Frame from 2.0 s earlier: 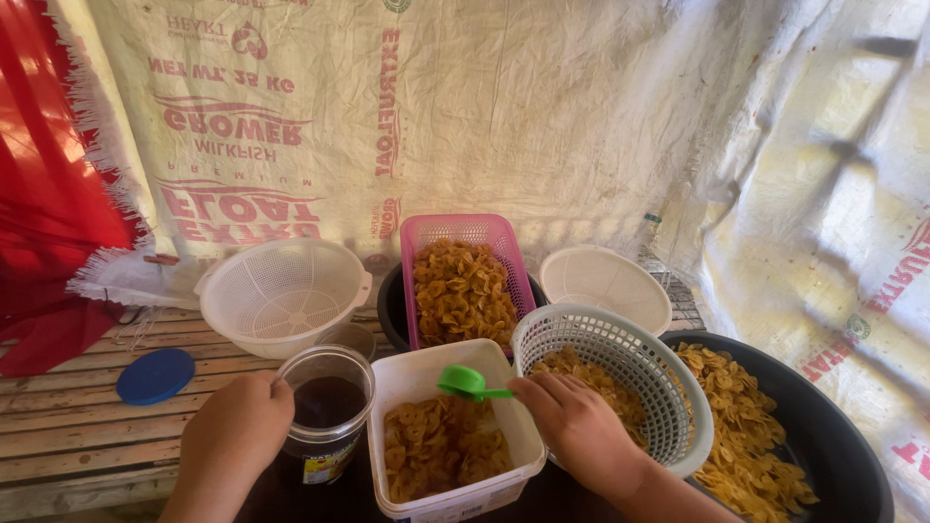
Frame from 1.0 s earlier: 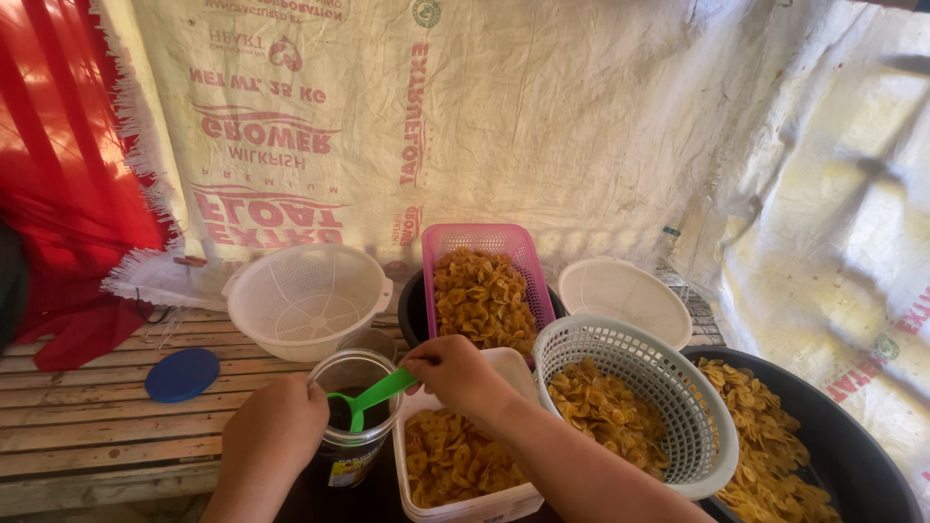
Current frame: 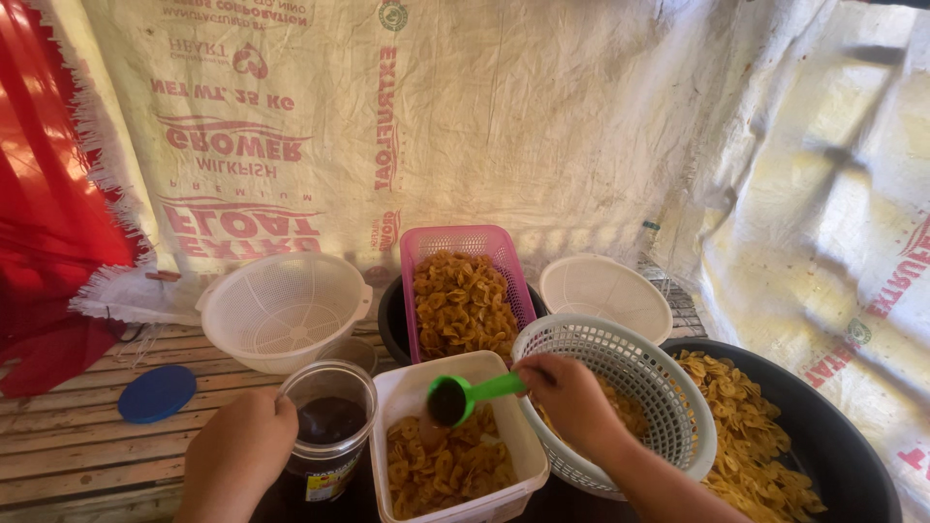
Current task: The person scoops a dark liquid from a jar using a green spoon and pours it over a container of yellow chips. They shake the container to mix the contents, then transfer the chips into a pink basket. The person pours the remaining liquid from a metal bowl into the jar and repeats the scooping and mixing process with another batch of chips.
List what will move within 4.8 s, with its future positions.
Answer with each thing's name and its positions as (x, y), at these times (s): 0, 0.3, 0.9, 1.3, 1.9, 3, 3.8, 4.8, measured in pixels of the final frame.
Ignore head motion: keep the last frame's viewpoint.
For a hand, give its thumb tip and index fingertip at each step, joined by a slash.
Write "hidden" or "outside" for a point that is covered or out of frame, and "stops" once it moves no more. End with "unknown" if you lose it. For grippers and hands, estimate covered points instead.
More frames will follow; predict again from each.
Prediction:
green plastic scoop: (469, 394) (466, 406) (235, 397) stops
clear jar of dark syrup: (327, 430) (325, 430) (290, 430) (252, 425) (245, 430) (237, 430) stops
square white tub of chips: (453, 442) (453, 442) (453, 442) (453, 442) (453, 442) (417, 396) (413, 413) (413, 413)
left hand: (283, 399)/(278, 416) (283, 399)/(277, 418) (236, 401)/(239, 421) (198, 393)/(199, 419) (189, 399)/(188, 426) (343, 408)/(339, 396) (330, 417)/(329, 409) (337, 430)/(332, 417)
right hand: (521, 374)/(515, 371) (525, 411)/(512, 390) (377, 381)/(379, 352) (508, 392)/(504, 376) (519, 449)/(518, 421) (503, 405)/(500, 347) (494, 424)/(490, 360) (501, 417)/(493, 359)

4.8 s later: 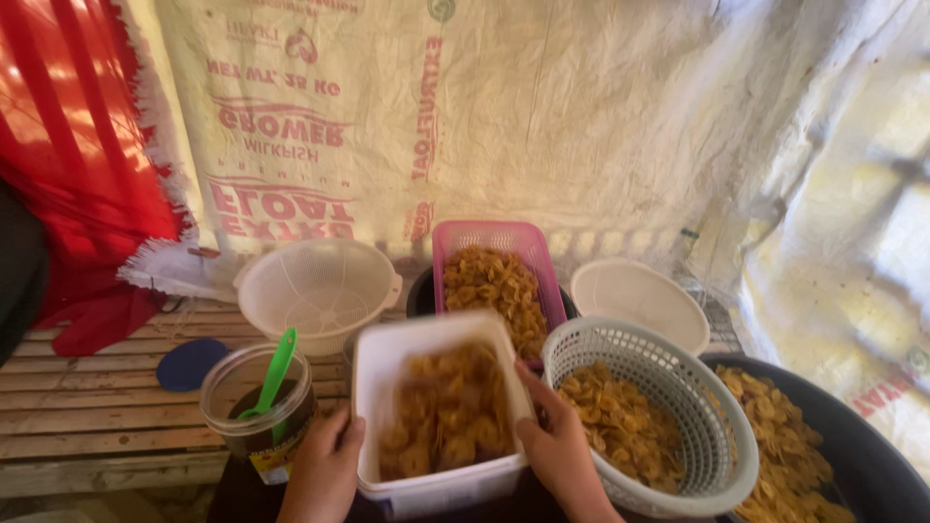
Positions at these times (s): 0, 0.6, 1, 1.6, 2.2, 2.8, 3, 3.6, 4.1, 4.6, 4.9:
square white tub of chips: (440, 410) (442, 410) (440, 406) (434, 419) (440, 403) (434, 396) (435, 396) (439, 406) (442, 390) (445, 391) (450, 388)
right hand: (528, 423)/(523, 362) (527, 428)/(523, 368) (528, 430)/(523, 373) (521, 434)/(517, 376) (525, 433)/(523, 374) (523, 432)/(521, 374) (524, 430)/(522, 372) (528, 430)/(523, 373) (531, 431)/(532, 371) (533, 428)/(532, 373) (539, 428)/(540, 371)

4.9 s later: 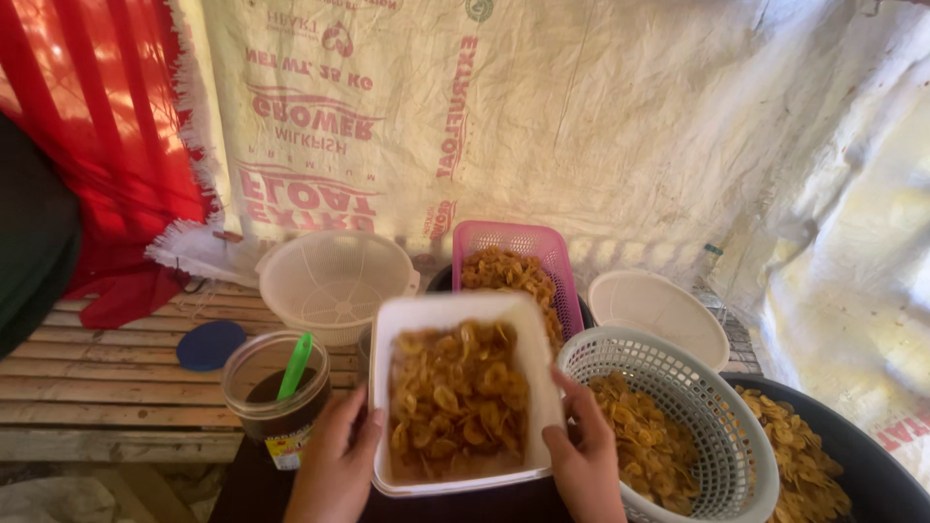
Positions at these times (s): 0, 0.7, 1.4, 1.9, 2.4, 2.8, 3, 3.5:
square white tub of chips: (464, 392) (470, 401) (465, 419) (459, 426) (453, 426) (459, 400) (456, 416) (461, 426)
left hand: (382, 418)/(374, 391) (387, 415)/(378, 389) (382, 426)/(377, 401) (376, 433)/(372, 413) stops

